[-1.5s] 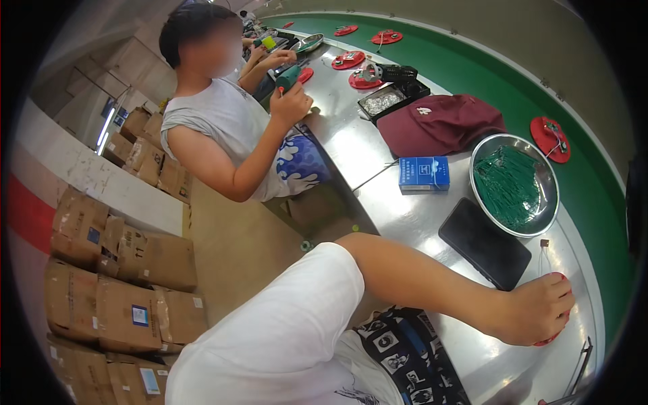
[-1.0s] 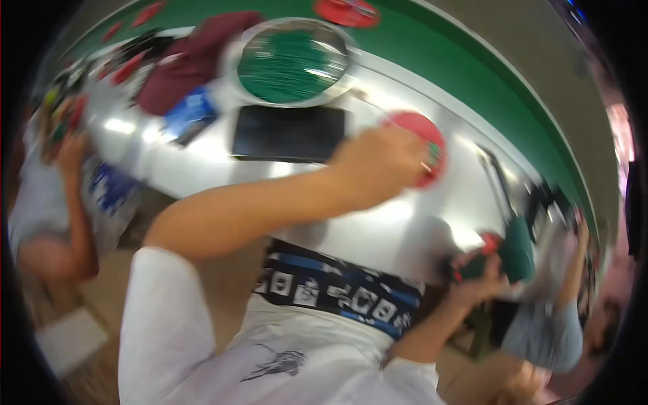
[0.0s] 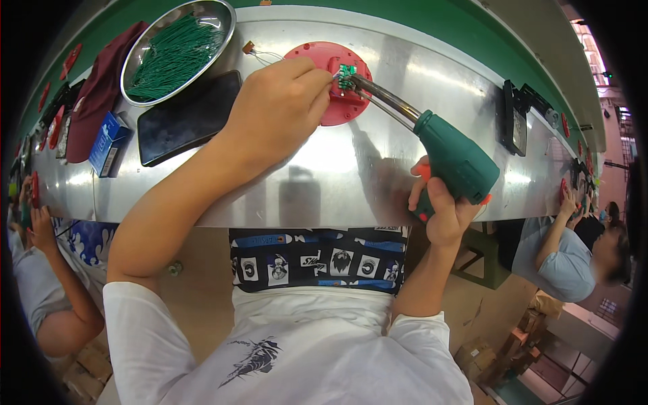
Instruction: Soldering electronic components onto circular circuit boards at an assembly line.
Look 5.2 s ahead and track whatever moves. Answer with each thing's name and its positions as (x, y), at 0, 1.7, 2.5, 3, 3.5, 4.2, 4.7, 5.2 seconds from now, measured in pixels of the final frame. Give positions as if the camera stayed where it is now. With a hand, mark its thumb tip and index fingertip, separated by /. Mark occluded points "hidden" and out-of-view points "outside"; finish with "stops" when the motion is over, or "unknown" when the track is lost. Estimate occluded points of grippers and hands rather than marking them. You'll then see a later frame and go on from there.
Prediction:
green soldering gun: (453, 160) hidden (494, 183) (499, 181) (507, 183) (503, 178) (506, 178) (497, 166)
red disc with circuit board: (329, 83) (327, 76) (527, 37) stops
red disc with circuit board: outside outside outside (350, 7) (364, 98) (316, 95) stops
left hand: (322, 90)/(327, 81) (348, 115)/(345, 99) outside outside (351, 88)/(359, 73) (215, 10)/(217, 2) (186, 28)/(186, 24) (185, 7)/(187, 2)

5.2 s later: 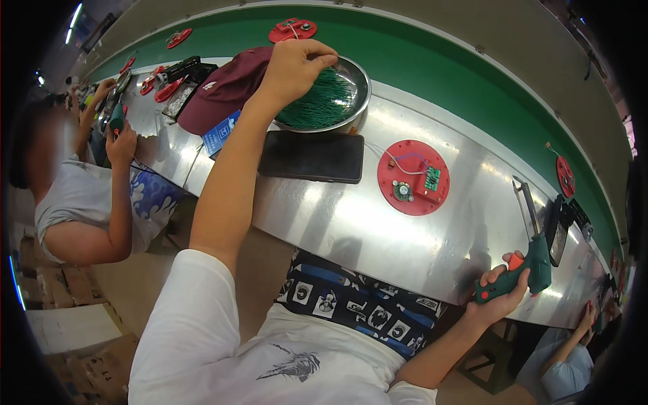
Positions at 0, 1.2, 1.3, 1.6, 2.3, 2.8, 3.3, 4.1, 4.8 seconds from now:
green soldering gun: (529, 267) (517, 254) (520, 256) (522, 257) (523, 259) (523, 257) (524, 258) (544, 276) (519, 263)
short green wire: hidden hidden hidden hidden hidden hidden hidden (345, 52) (464, 217)
left hand: (334, 59)/(335, 55) (301, 25)/(307, 26) (296, 22)/(303, 24) (293, 20)/(301, 22) (304, 23)/(312, 29) (294, 19)/(301, 23) (292, 26)/(299, 27) (329, 30)/(345, 34) (454, 187)/(467, 199)
right hand: (529, 270)/(517, 253) (508, 258)/(502, 241) (511, 260)/(504, 244) (517, 261)/(507, 245) (517, 262)/(506, 247) (517, 262)/(506, 245) (518, 263)/(507, 247) (506, 274)/(532, 245) (462, 232)/(496, 237)

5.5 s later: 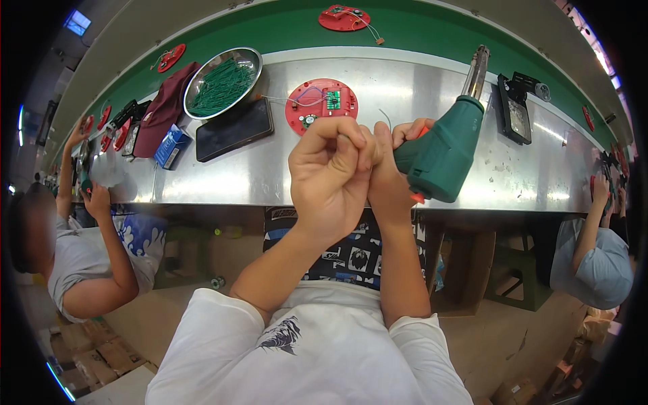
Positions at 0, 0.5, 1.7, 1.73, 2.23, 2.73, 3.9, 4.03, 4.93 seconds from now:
green soldering gun: (446, 152) (463, 143) (509, 179) (509, 179) (512, 175) (458, 166) (440, 134) (446, 137) (440, 145)
red disc with circuit board: (344, 18) (344, 18) (398, 27) (399, 25) (405, 85) stops
left hand: (343, 133)/(352, 138) (367, 121)/(370, 112) (395, 18)/(376, 14) (397, 21)/(378, 16) (406, 75)/(401, 53) (314, 100)/(319, 90) (319, 108)/(316, 102) stops
right hand: (379, 124)/(405, 132) (384, 135)/(428, 116) (472, 167)/(492, 160) (471, 168)/(491, 160) (476, 164)/(493, 155) (434, 179)/(437, 149) (418, 157)/(418, 130) (425, 159)/(426, 133) (414, 174)/(421, 137)

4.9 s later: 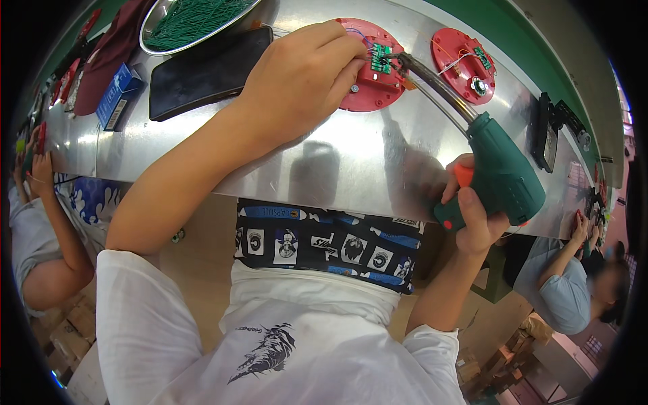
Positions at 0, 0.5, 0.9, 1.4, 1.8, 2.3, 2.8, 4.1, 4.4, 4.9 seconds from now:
green soldering gun: (501, 170) (504, 169) (512, 170) (507, 166) (508, 167) (498, 173) (497, 163) (514, 168) (538, 184) (543, 207)
red disc with circuit board: (364, 66) (364, 66) (364, 66) (364, 66) (364, 66) (364, 66) (364, 66) (364, 66) (388, 67) outside
left hand: (358, 63)/(361, 52) (355, 59)/(359, 46) outside (340, 13)/outside (340, 22)/(342, 4) (352, 50)/(364, 40) (360, 65)/(363, 55) (360, 66)/(362, 57) (361, 63)/(366, 35) outside
right hand: (462, 191)/(477, 145) (466, 190)/(478, 147) (477, 184)/(483, 148) (475, 181)/(484, 144) (476, 181)/(481, 147) (459, 187)/(478, 149) (463, 188)/(476, 144) (484, 183)/(489, 148) (512, 187)/(511, 163) (536, 198)/(527, 184)

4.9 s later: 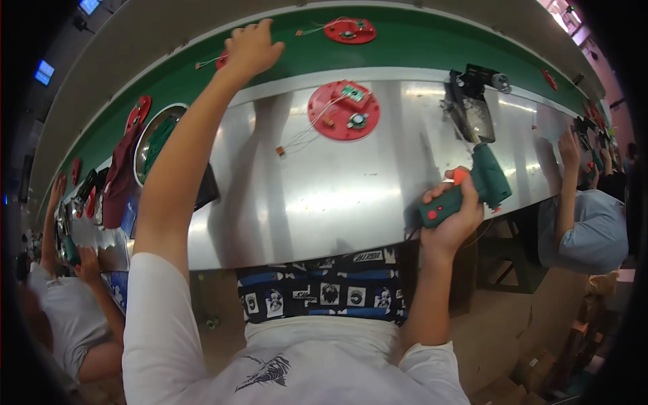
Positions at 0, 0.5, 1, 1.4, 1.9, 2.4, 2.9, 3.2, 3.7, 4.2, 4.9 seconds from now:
green soldering gun: (484, 180) (483, 177) (484, 182) (483, 176) (487, 176) (483, 174) (487, 174) (485, 172) (485, 172) (469, 179) (355, 175)
red disc with circuit board: (225, 61) (133, 120) stops
red disc with circuit board: (350, 30) (363, 35) (295, 41) (254, 162) (256, 180) (224, 153) (246, 163) stops
left hand: (279, 43)/(268, 19) (352, 30)/(342, 30) (278, 25)/(277, 32) (252, 139)/(250, 138) (249, 155)/(241, 160) (215, 124)/(210, 133) (237, 138)/(227, 150) (174, 125)/(168, 125) (165, 115)/(164, 114) (206, 148)/(218, 134) (242, 155)/(239, 156)
right hand: (469, 177)/(456, 170) (468, 175)/(457, 167) (474, 179)/(457, 171) (473, 175)/(456, 169) (478, 176)/(463, 167) (476, 170)/(458, 167) (477, 173)/(462, 167) (476, 169)/(460, 165) (476, 171)/(459, 165) (451, 185)/(444, 170) (334, 204)/(333, 184)

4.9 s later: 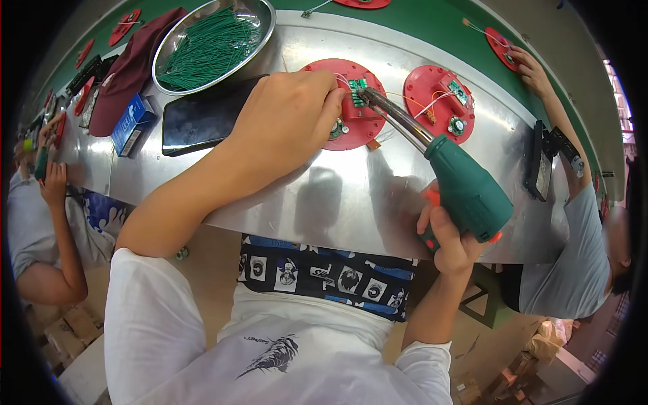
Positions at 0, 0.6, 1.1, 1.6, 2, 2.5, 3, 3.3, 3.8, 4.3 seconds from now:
green soldering gun: (467, 190) (474, 185) (490, 182) (493, 181) (490, 182) (482, 193) (473, 185) (475, 184) (514, 202) (540, 231)
red disc with circuit board: (342, 104) (342, 104) (342, 104) (342, 104) (342, 104) (342, 104) (342, 104) (342, 104) (342, 104) (360, 103)
left hand: (338, 96)/(328, 95) (338, 96)/(329, 93) (339, 97)/(333, 93) (340, 99)/(332, 94) (339, 100)/(334, 94) (340, 103)/(337, 95) (341, 107)/(338, 100) (340, 106)/(336, 100) (342, 108)/(332, 105) (362, 101)/(367, 48)
right hand: (431, 208)/(437, 185) (439, 209)/(445, 179) (464, 202)/(466, 163) (467, 198)/(468, 165) (464, 199)/(470, 163) (446, 212)/(460, 172) (444, 212)/(455, 174) (442, 205)/(452, 170) (489, 216)/(488, 185) (527, 231)/(524, 213)

